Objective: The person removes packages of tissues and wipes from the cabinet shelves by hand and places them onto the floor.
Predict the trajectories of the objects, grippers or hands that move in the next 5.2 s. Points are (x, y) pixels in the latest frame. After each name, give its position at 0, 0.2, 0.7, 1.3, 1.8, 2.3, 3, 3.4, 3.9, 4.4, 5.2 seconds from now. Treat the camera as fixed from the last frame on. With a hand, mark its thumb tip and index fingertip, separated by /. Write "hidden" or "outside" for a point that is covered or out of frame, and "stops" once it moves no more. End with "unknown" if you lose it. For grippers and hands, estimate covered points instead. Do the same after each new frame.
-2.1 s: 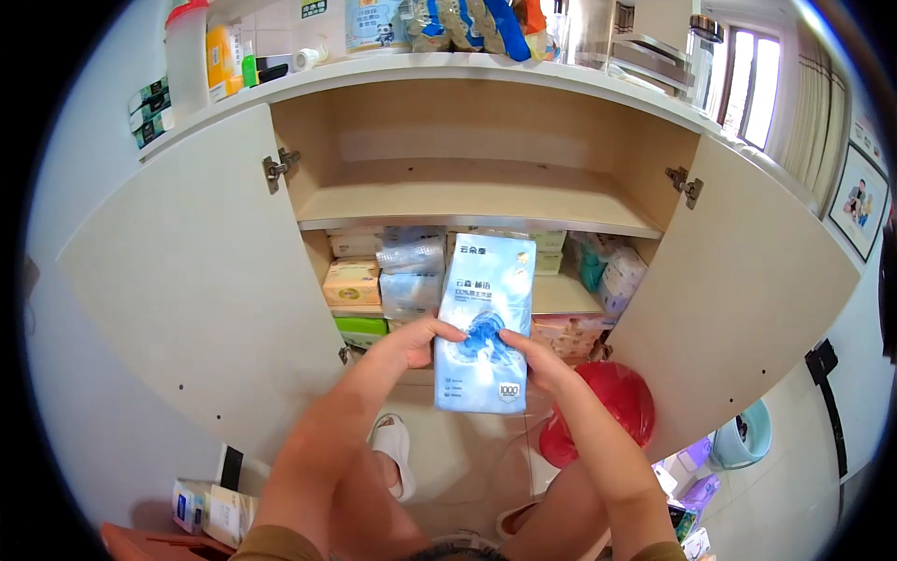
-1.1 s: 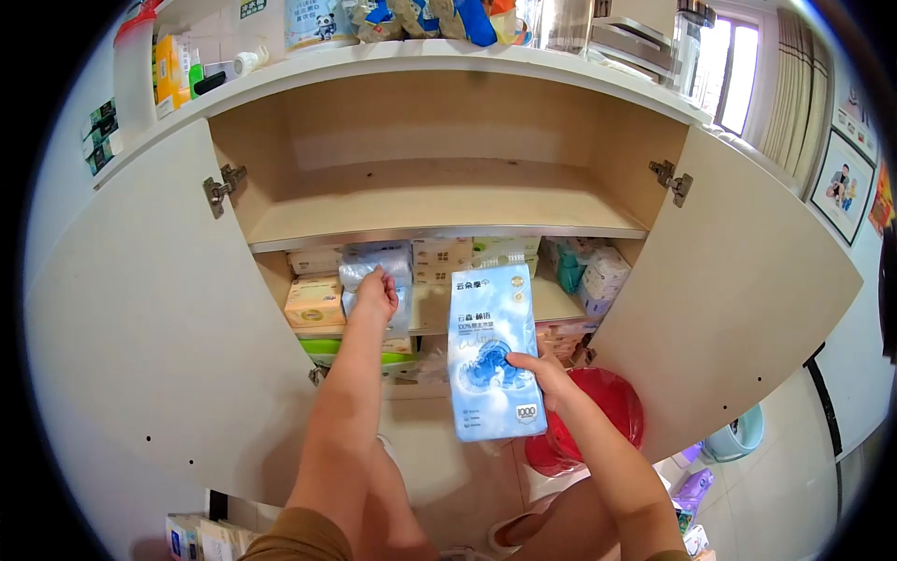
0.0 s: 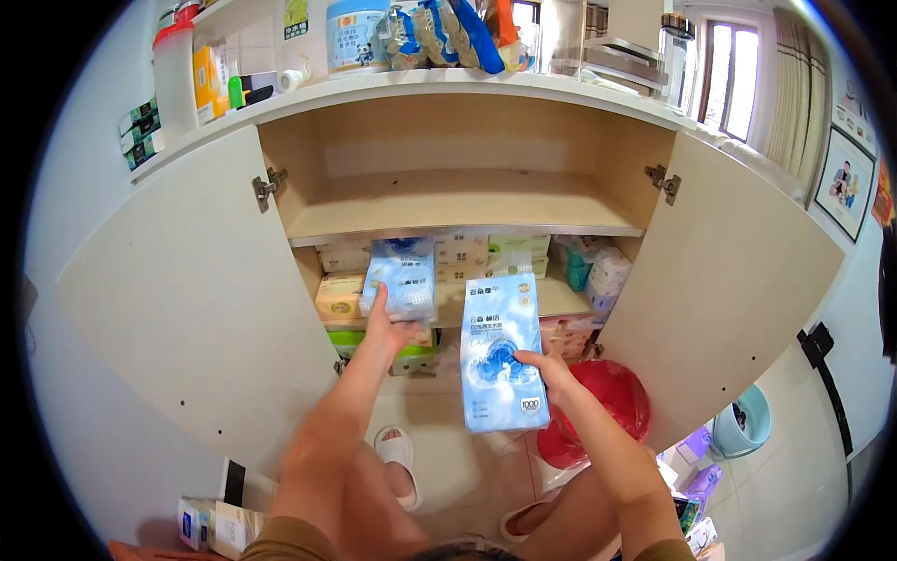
large light-blue tissue pack: (503, 352) (509, 357) (518, 360) (541, 398) (562, 368) (631, 350) (740, 385) (803, 431) (755, 464) (751, 472) (786, 524)
large light-blue tissue pack: (399, 278) (398, 279) (398, 296) (504, 356) (489, 382) (506, 367) (589, 427) (629, 448) (623, 468) (621, 469) (682, 480)
left hand: (382, 278)/(400, 289) (386, 284)/(389, 288) (375, 326)/(381, 320) (444, 379)/(459, 379) (474, 365)/(489, 373) (496, 355)/(478, 342) (609, 390)/(609, 376) (640, 427)/(635, 419) (642, 452)/(638, 442) (642, 454)/(640, 441) (708, 460)/(706, 457)
right hand: (518, 353)/(522, 337) (524, 358)/(527, 341) (526, 361)/(528, 347) (538, 362)/(537, 349) (544, 370)/(555, 355) (624, 357)/(627, 340) (709, 417)/(699, 382) (798, 456)/(786, 443) (742, 461)/(744, 464) (747, 465)/(741, 465) (756, 468)/(731, 475)

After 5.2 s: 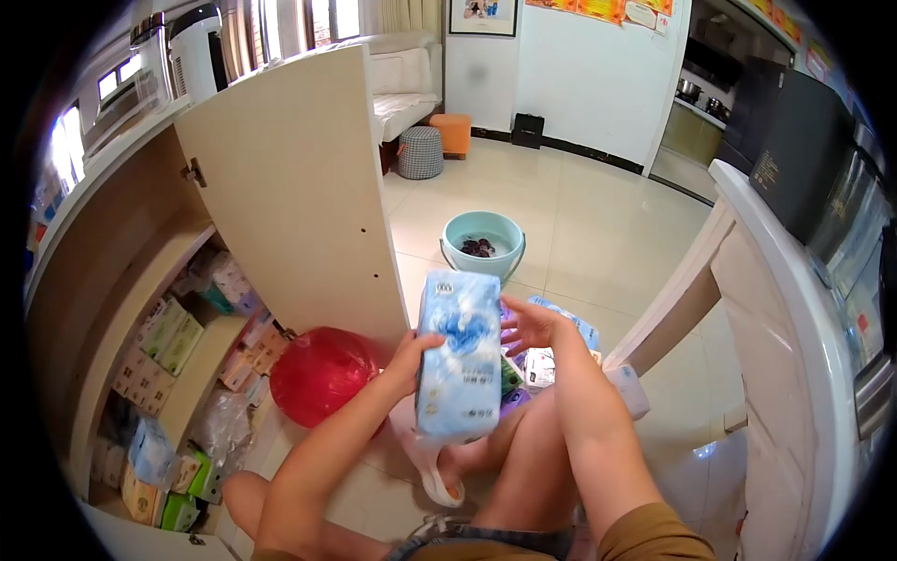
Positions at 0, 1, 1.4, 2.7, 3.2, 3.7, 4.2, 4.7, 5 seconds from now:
large light-blue tissue pack: (460, 355) (553, 313) (567, 315) stops
large light-blue tissue pack: (151, 449) (151, 449) (151, 449) (147, 446) (146, 448) (145, 452) (164, 465) (196, 435) (219, 396)
left hand: (440, 335)/(444, 329) (432, 336)/(443, 340) (350, 343)/(362, 344) (140, 446)/(162, 466) (143, 456)/(146, 457) (149, 467)/(150, 468) (187, 497)/(189, 499) (232, 483)/(236, 483) (227, 449)/(236, 446)
right hand: (508, 290)/(500, 309) (556, 294)/(553, 312) (462, 346)/(461, 351) (166, 410)/(166, 408) (170, 422)/(169, 420) (178, 426)/(177, 425) (178, 442)/(192, 451) (201, 433)/(201, 427) (232, 404)/(227, 381)

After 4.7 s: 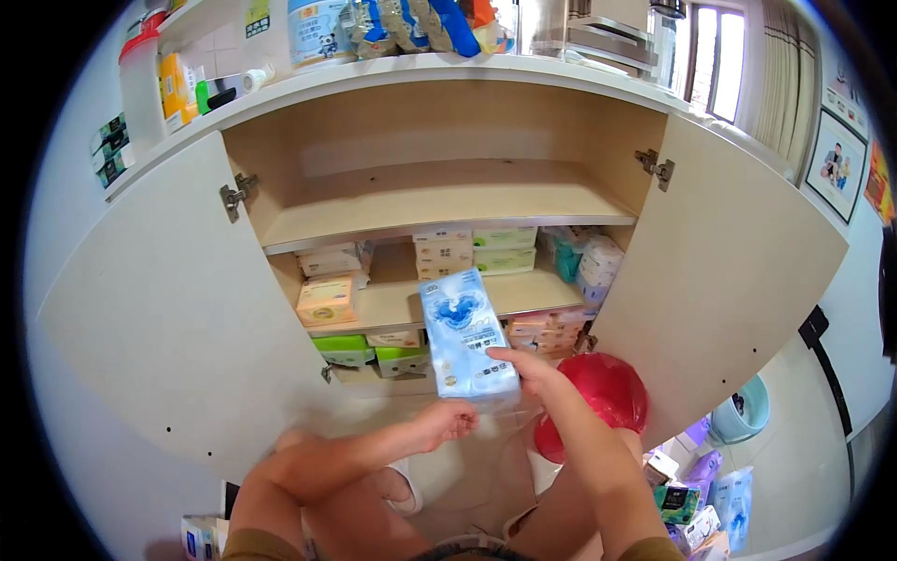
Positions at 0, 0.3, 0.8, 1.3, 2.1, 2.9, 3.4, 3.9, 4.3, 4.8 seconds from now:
large light-blue tissue pack: (468, 339) (527, 339) (613, 364) (771, 380) (753, 480) (737, 504) stops
left hand: (469, 405)/(471, 408) (492, 378)/(494, 381) (609, 373)/(612, 374) (686, 418)/(694, 415) (683, 458)/(686, 461) (661, 419)/(665, 418) (579, 350)/(587, 349) (492, 299)/(496, 294) (435, 291)/(430, 278) (425, 291)/(411, 273)
right hand: (490, 350)/(484, 340) (554, 364)/(553, 338) (647, 388)/(652, 360) (797, 435)/(795, 407) (780, 485)/(771, 484) (757, 430)/(753, 431) (744, 371)/(749, 363) (574, 296)/(572, 286) (482, 294)/(481, 273) (468, 282)/(474, 265)

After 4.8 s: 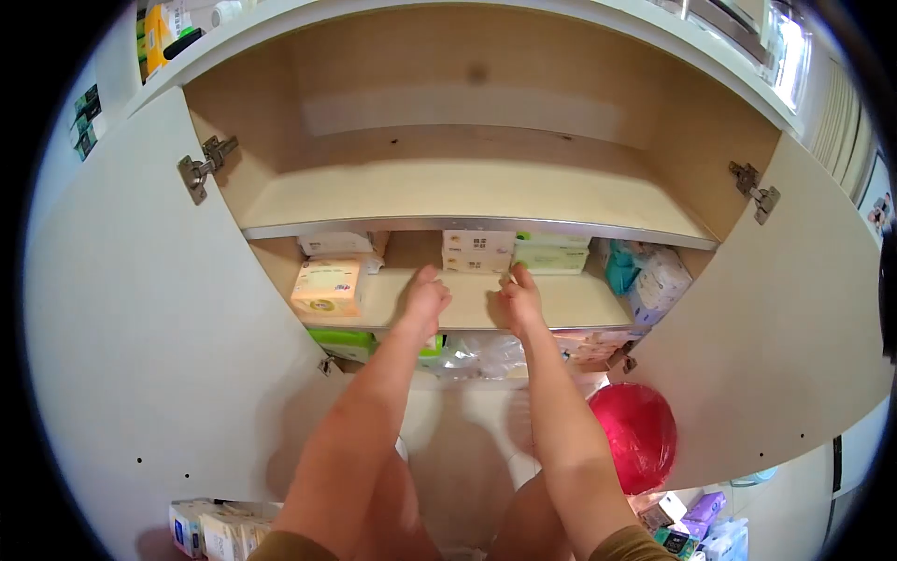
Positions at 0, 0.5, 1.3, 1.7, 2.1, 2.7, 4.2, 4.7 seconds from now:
small cream tissue pack: hidden hidden (476, 235) (486, 238) (488, 241) (518, 249) (592, 295) (688, 361)
small cream tissue pack: (478, 233) (476, 239) (473, 250) (485, 267) (483, 272) (496, 298) (518, 303) (637, 339)
stack of cream tissue packs: (476, 254) (472, 256) (473, 285) (485, 305) (474, 307) (479, 296) stops
left hand: (450, 290)/(435, 262) (452, 279)/(443, 249) (437, 302)/(436, 285) (444, 315)/(440, 296) (427, 233)/(428, 212) (459, 249)/(473, 252) (502, 300)/(505, 287) (604, 355)/(597, 325)
right hand: (504, 283)/(513, 260) (494, 284)/(502, 252) (497, 310)/(499, 286) (510, 320)/(513, 293) (496, 296)/(517, 259) (557, 257)/(527, 256) (619, 327)/(595, 305) (684, 411)/(679, 369)

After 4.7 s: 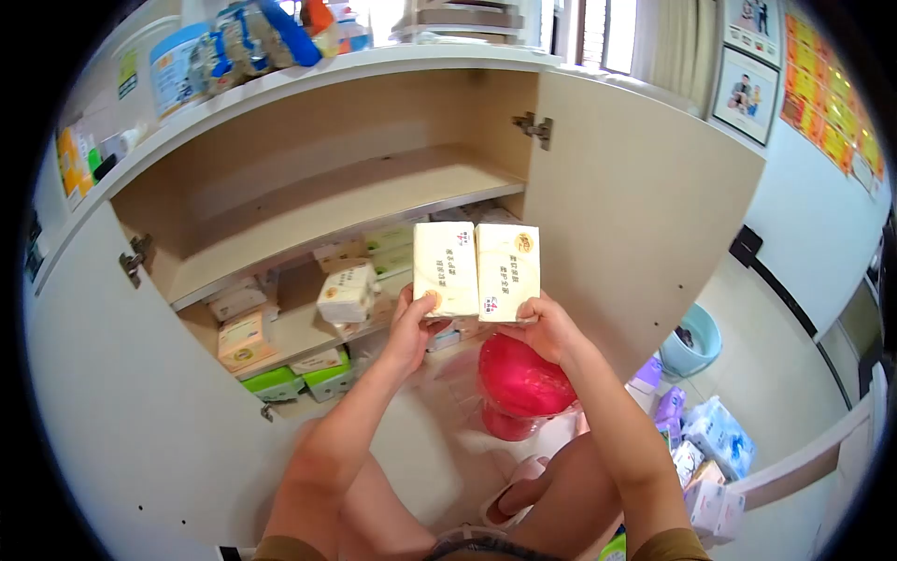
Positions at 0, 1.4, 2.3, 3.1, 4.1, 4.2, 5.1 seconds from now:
small cream tissue pack: (509, 272) (752, 526) outside outside outside outside hidden
small cream tissue pack: (446, 269) (758, 492) (728, 546) (706, 556) outside outside hidden
left hand: (431, 292)/(427, 278) (735, 490)/(734, 486) (723, 528)/(720, 522) (671, 545)/(679, 544) (538, 350)/(545, 341) (488, 336)/(494, 327) (324, 282)/(331, 283)
right hand: (523, 308)/(510, 282) (720, 547)/(727, 536) outside outside (650, 358)/(648, 343) (585, 315)/(580, 300) (392, 319)/(390, 313)

